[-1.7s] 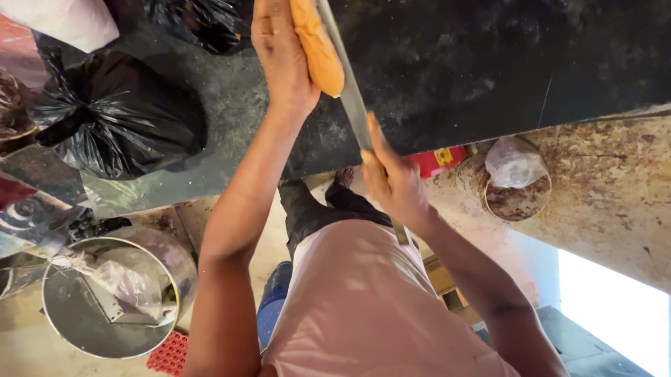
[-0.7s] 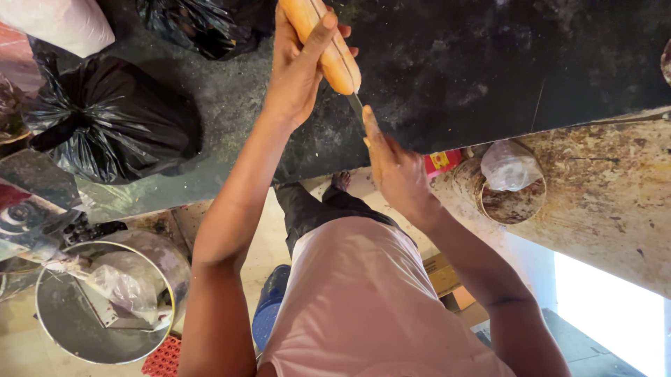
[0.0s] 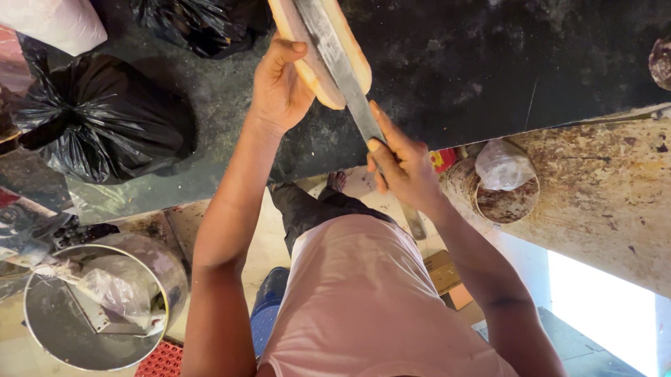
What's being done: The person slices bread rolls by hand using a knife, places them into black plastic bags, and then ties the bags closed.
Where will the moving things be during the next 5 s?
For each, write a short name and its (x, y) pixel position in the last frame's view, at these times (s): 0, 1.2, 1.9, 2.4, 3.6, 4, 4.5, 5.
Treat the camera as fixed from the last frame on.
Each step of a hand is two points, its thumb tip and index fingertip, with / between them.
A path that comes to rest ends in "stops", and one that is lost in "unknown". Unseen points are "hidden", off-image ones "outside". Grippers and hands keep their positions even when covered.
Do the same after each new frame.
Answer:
long steel knife: (365, 117) (386, 105) (375, 106) (375, 98) (391, 118) (344, 92) (267, 91) (286, 100)
bread roll: (326, 47) outside outside outside outside outside outside hidden
bread roll: hidden hidden hidden hidden (206, 68) (251, 103) (232, 98) (253, 83)
black plastic bag of rolls: (197, 21) (205, 18) outside outside outside stops
left hand: (301, 47)/(312, 14) (226, 61)/(224, 41) (272, 24)/(230, 18) (225, 2)/outside (213, 99)/(201, 104) (229, 121)/(196, 84) (210, 82)/(219, 55) (253, 114)/(219, 59)
right hand: (372, 148)/(373, 107) (384, 131)/(395, 98) (367, 129)/(384, 99) (371, 126)/(383, 94) (390, 146)/(399, 112) (335, 125)/(344, 86) (251, 136)/(269, 93) (270, 122)/(277, 100)

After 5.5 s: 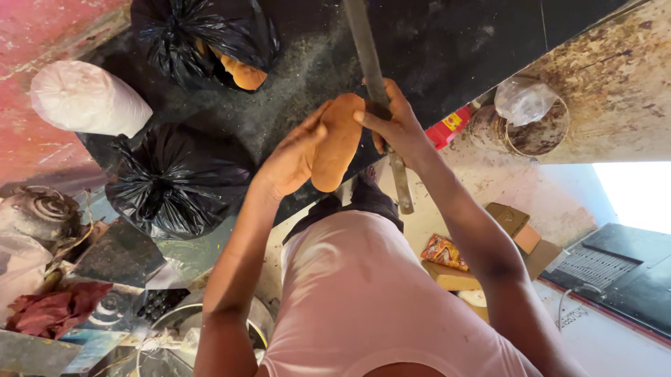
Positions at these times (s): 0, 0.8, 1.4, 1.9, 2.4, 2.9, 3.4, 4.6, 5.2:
long steel knife: (376, 92) (347, 116) (351, 124) (351, 129) (355, 129) (356, 121) (354, 120) (380, 105) (478, 84)
bread roll: (337, 142) (304, 90) (310, 90) (301, 70) (307, 60) (318, 52) (333, 45) (349, 44) (374, 0)
left hand: (322, 135)/(328, 104) (262, 84)/(293, 71) (287, 76)/(289, 56) (279, 55)/(266, 27) (284, 44)/(278, 16) (294, 37)/(292, 12) (298, 25)/(313, 16) (349, 68)/(322, 10) outside
right hand: (357, 118)/(365, 86) (364, 169)/(371, 123) (366, 173)/(370, 128) (368, 181)/(371, 136) (366, 174)/(372, 133) (365, 161)/(370, 121) (361, 156)/(367, 116) (397, 141)/(393, 101) (473, 111)/(486, 72)

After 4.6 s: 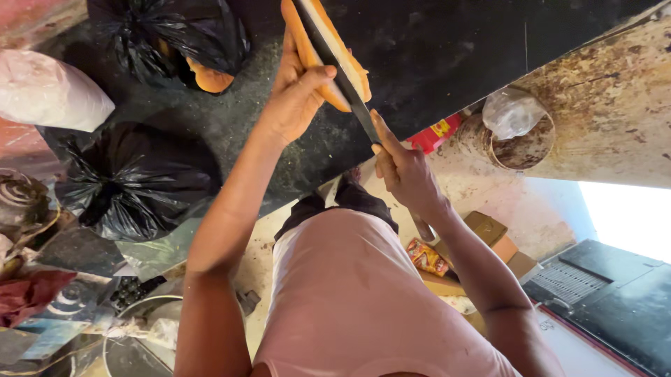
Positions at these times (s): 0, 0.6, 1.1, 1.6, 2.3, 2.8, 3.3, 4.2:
long steel knife: (363, 115) (462, 99) (410, 108) (368, 123) (329, 132) (342, 136) (345, 131) (343, 127)
bread roll: (329, 54) (359, 8) stops
bread roll: (211, 78) (211, 78) (198, 81) (164, 113) (149, 111) (223, 92) (245, 66) (261, 71)
left hand: (332, 76)/(307, 13) outside (209, 78)/(185, 68) (169, 114)/(180, 99) (224, 71)/(225, 30) (253, 40)/(225, 15) (248, 24)/(240, 18) (264, 19)/(260, 10)
right hand: (379, 152)/(376, 112) (455, 127)/(470, 88) (405, 136)/(416, 96) (366, 159)/(381, 116) (347, 179)/(345, 131) (354, 175)/(356, 132) (354, 170)/(357, 127) (352, 162)/(355, 117)

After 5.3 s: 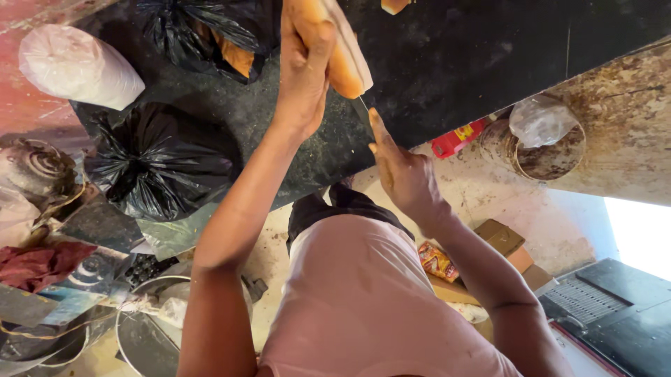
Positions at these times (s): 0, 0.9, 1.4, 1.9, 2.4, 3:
long steel knife: (368, 109) (439, 114) (412, 108) (409, 113) (383, 118) (361, 124)
bread roll: (236, 54) (236, 54) (221, 62) (204, 70) (185, 79) (299, 78)
black plastic bag of rolls: (207, 29) (207, 29) (205, 23) (194, 23) (191, 35) (191, 35)
left hand: (324, 30)/outside (327, 44)/(308, 25) (253, 55)/(209, 43) (227, 56)/(193, 22) (163, 105)/(147, 79) (255, 50)/(289, 36)
right hand: (376, 153)/(378, 114) (433, 141)/(457, 100) (410, 138)/(425, 95) (407, 149)/(423, 109) (384, 150)/(394, 109) (370, 167)/(378, 123)

